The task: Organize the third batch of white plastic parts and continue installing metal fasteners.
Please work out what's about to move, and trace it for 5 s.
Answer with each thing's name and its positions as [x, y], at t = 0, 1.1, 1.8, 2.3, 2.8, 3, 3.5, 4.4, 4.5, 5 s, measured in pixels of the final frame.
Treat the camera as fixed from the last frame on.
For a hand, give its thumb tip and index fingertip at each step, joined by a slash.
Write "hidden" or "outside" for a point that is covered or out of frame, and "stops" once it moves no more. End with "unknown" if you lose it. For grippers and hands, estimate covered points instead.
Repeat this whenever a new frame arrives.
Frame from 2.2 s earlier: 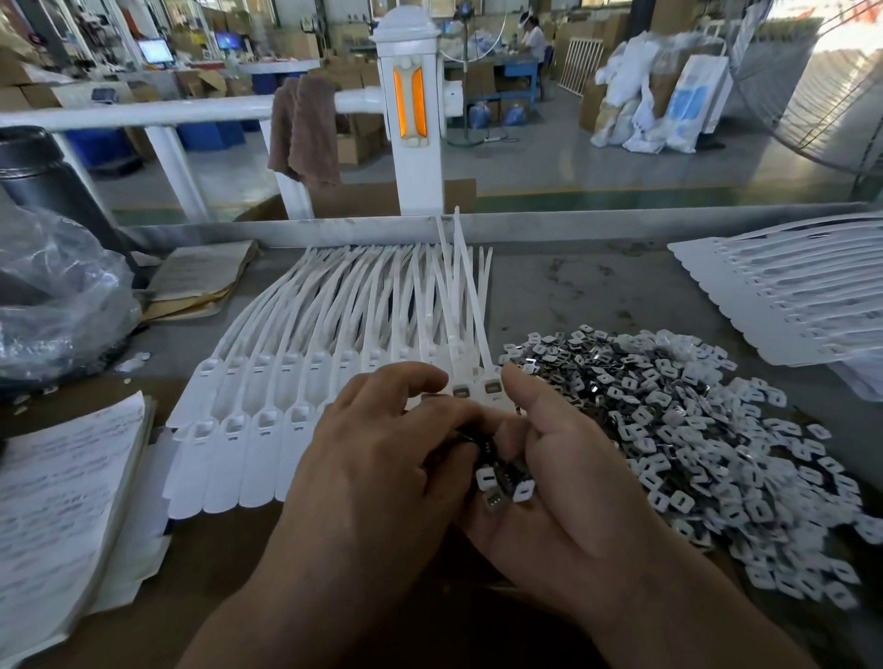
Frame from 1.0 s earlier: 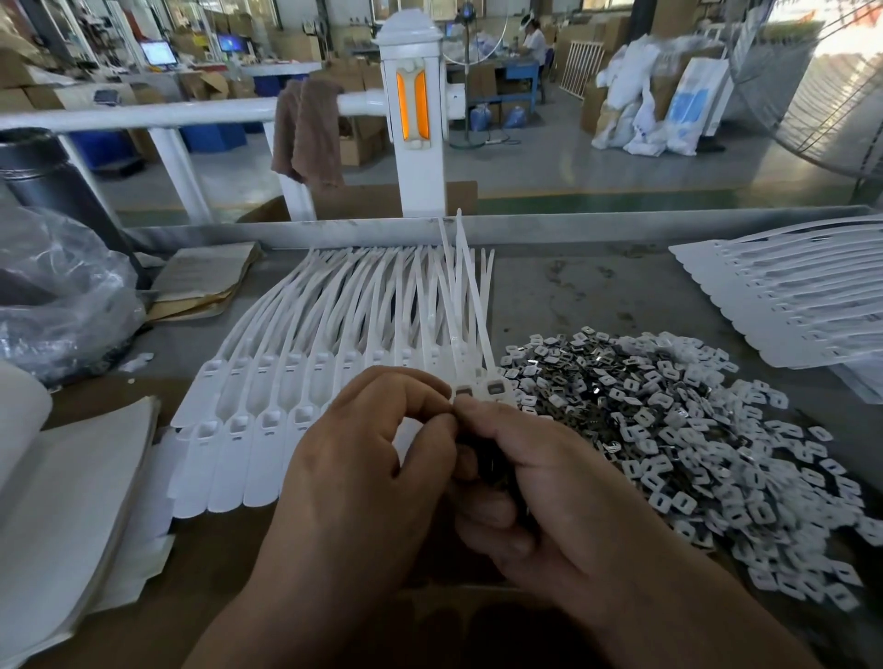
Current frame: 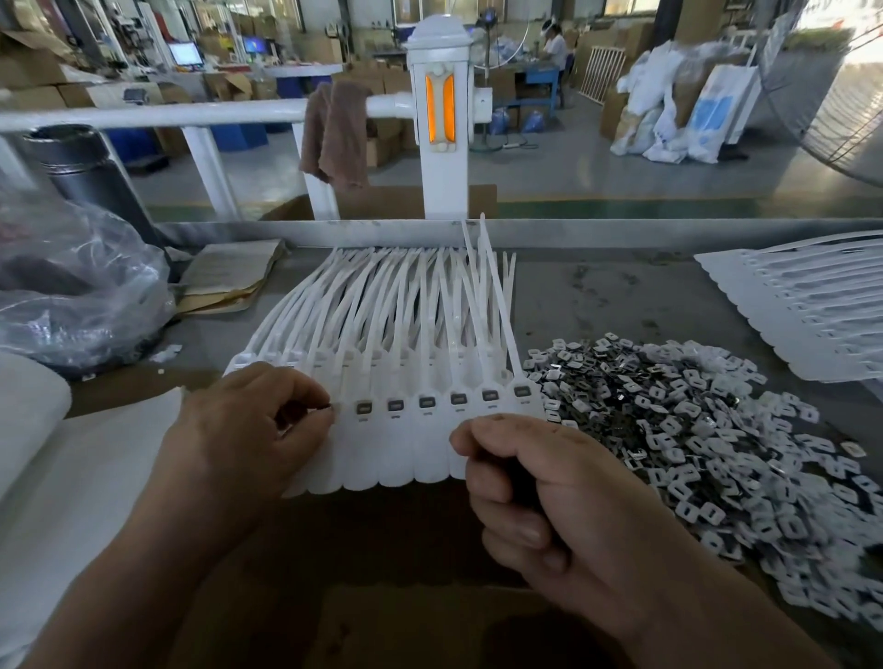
handful of small metal fasteners and white caps: [521, 483] [535, 459] [548, 460] [540, 479] [526, 471] [522, 481] [536, 466] [539, 468] [540, 468] [547, 466]
small metal fastener: hidden hidden hidden [510, 430] [486, 425] [473, 426] [287, 408] [302, 411] stops
left hand: [334, 421]/[333, 415] [355, 405]/[358, 378] [522, 463]/[509, 418] [495, 439]/[494, 449] [483, 436]/[479, 413] [480, 442]/[470, 413] [302, 420]/[289, 416] [300, 425]/[299, 413] [300, 423]/[301, 413] [266, 434]/[288, 418]
right hand: [467, 438]/[451, 460] [543, 361]/[487, 391] [573, 345]/[487, 379] [524, 373]/[467, 398] [479, 407]/[494, 460] [469, 416]/[481, 464] [496, 405]/[475, 433] [500, 401]/[478, 426] [499, 403]/[477, 428] [530, 370]/[488, 392]

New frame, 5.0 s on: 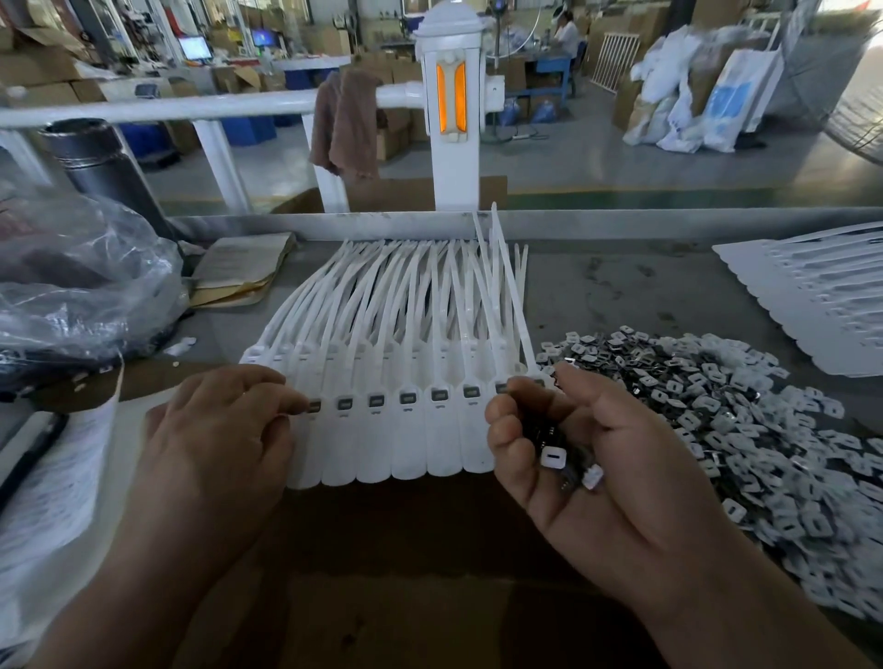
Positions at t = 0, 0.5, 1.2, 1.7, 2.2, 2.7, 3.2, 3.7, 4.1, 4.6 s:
handful of small metal fasteners and white caps: [566, 459] [547, 465] [551, 469] [549, 484] [549, 472] [553, 470] [545, 468] [532, 489] [537, 472] [552, 468]
small metal fastener: hidden hidden hidden [535, 395] [538, 404] [530, 401] [507, 414] [437, 453] [250, 411] [277, 406]
left hand: [280, 425]/[302, 410] [504, 434]/[496, 388] [508, 427]/[515, 415] [506, 401]/[506, 413] [506, 407]/[514, 413] [502, 413]/[509, 402] [507, 430]/[490, 403] [442, 468]/[439, 447] [254, 424]/[260, 413] [288, 414]/[292, 407]
right hand: [548, 362]/[506, 384] [566, 340]/[458, 379] [565, 354]/[466, 374] [512, 384]/[485, 410] [513, 388]/[509, 450] [504, 403]/[516, 463] [494, 412]/[508, 453] [473, 443]/[475, 474] [488, 423]/[473, 450] [501, 415]/[485, 443]

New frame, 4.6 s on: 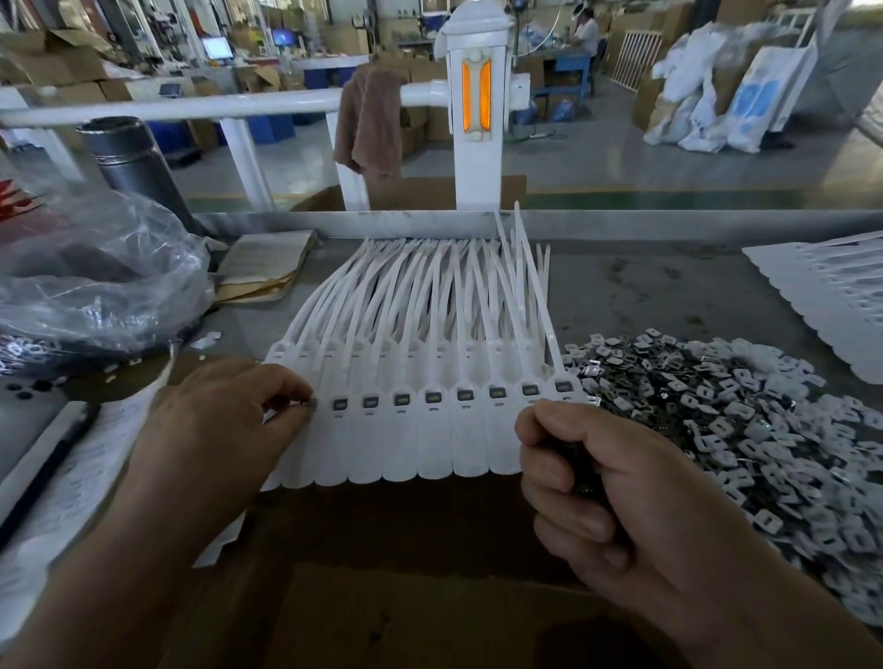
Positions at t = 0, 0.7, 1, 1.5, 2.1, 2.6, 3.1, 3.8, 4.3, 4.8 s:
handful of small metal fasteners and white caps: [585, 473] [592, 469] [600, 469] [607, 467] [580, 473] [581, 489] [586, 482] [570, 489] [580, 478] [579, 481]
small metal fastener: hidden hidden hidden hidden hidden hidden [539, 404] [333, 394] [281, 406] [282, 406]
left hand: [313, 410]/[318, 403] [326, 387]/[323, 356] [308, 401]/[304, 375] [303, 425]/[308, 394] [543, 477]/[525, 403] [542, 439]/[543, 432] [526, 412]/[534, 402] [336, 408]/[338, 398] [273, 419]/[279, 411] [277, 412]/[286, 406]
right hand: [532, 417]/[516, 445] [586, 364]/[521, 389] [603, 352]/[516, 376] [603, 349]/[527, 378] [598, 344]/[493, 386] [593, 363]/[483, 383] [544, 400]/[542, 450] [522, 435]/[494, 458] [527, 425]/[504, 446] [529, 426]/[504, 446]

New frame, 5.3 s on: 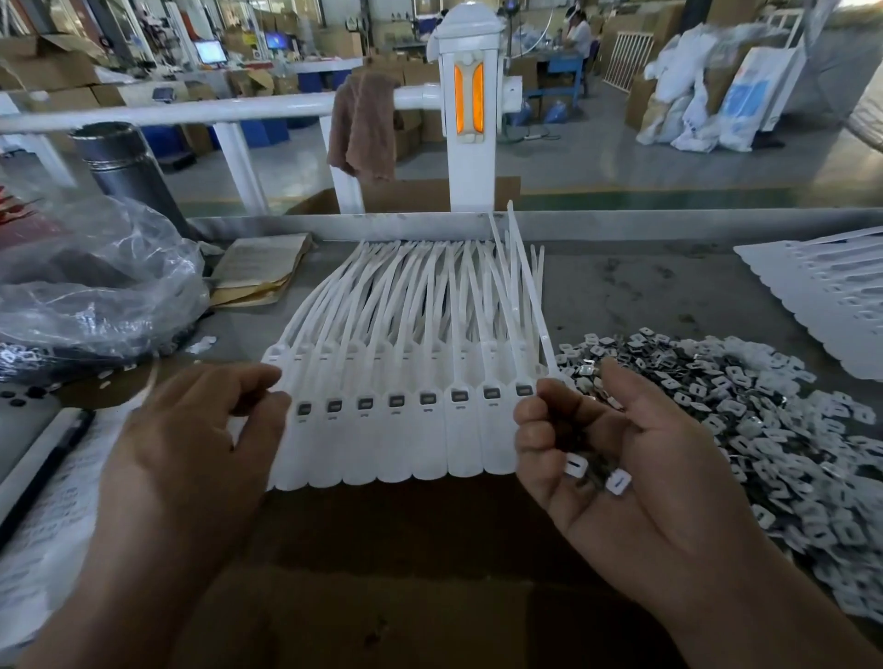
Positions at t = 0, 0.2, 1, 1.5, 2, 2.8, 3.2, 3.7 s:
handful of small metal fasteners and white caps: [592, 466] [588, 466] [600, 472] [598, 472] [594, 477] [599, 471] [626, 479] hidden
left hand: [283, 398]/[282, 378] [472, 471]/[459, 421] [603, 475]/[596, 452] [589, 484]/[572, 478] [567, 467]/[569, 455] [581, 424]/[576, 426] [640, 465]/[637, 458] [634, 490]/[614, 490]
right hand: [592, 354]/[539, 388] [617, 343]/[529, 379] [626, 350]/[544, 371] [627, 347]/[534, 376] [621, 346]/[518, 378] [624, 351]/[550, 376] [634, 343]/[562, 380] [633, 347]/[551, 384]

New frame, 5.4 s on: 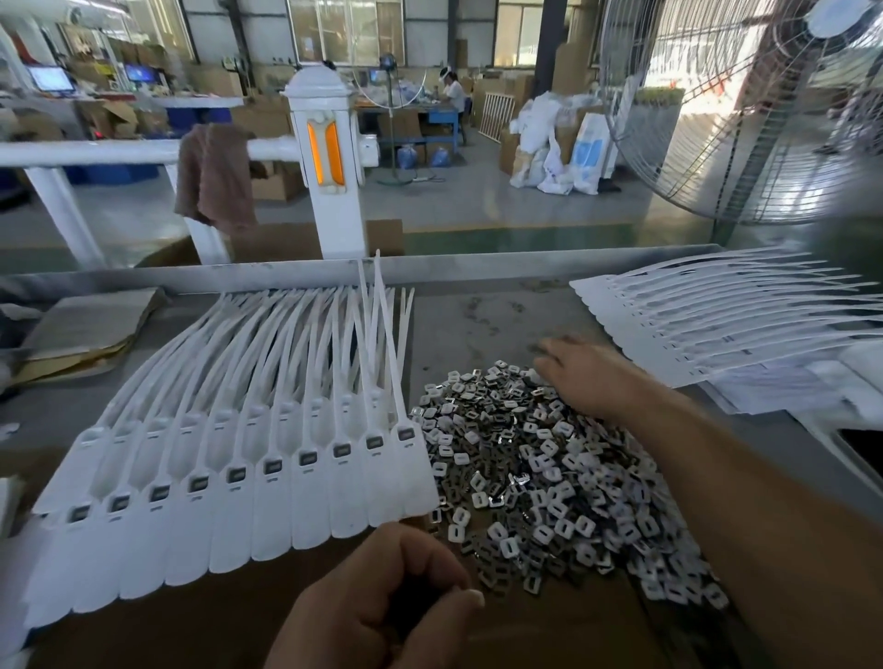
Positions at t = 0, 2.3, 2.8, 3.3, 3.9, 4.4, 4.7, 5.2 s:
handful of small metal fasteners and white caps: hidden hidden hidden [423, 506] [339, 608] [353, 607] stops
small white plastic cap: hidden [568, 426] [508, 414] [364, 461] [183, 491] [72, 509] stops

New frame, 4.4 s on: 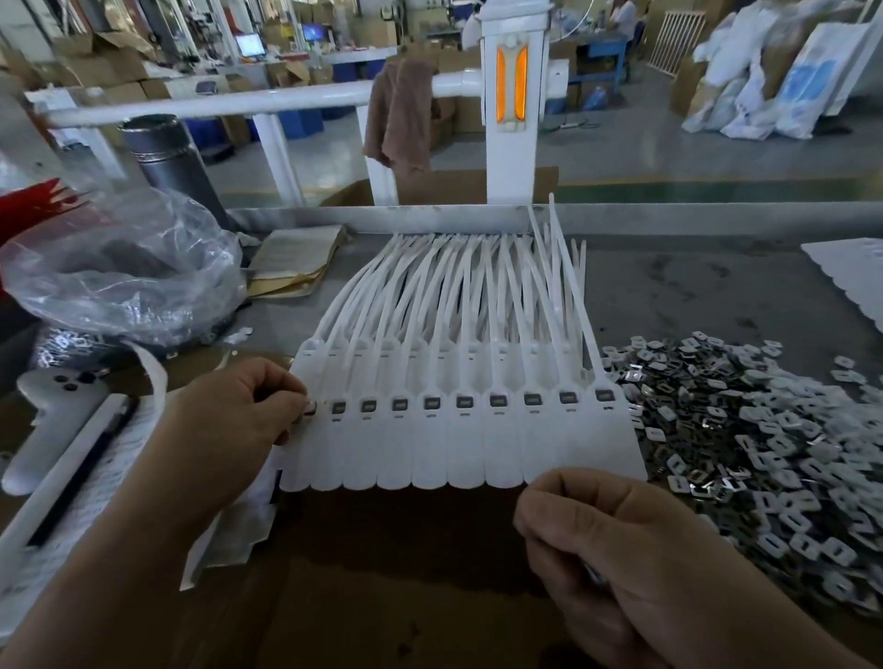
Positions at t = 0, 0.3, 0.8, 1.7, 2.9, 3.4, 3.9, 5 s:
handful of small metal fasteners and white caps: [593, 571] [597, 575] [602, 577] [604, 569] hidden [605, 530] [622, 536] [591, 559]
small white plastic cap: hidden hidden hidden hidden hidden hidden [579, 463] [341, 390]

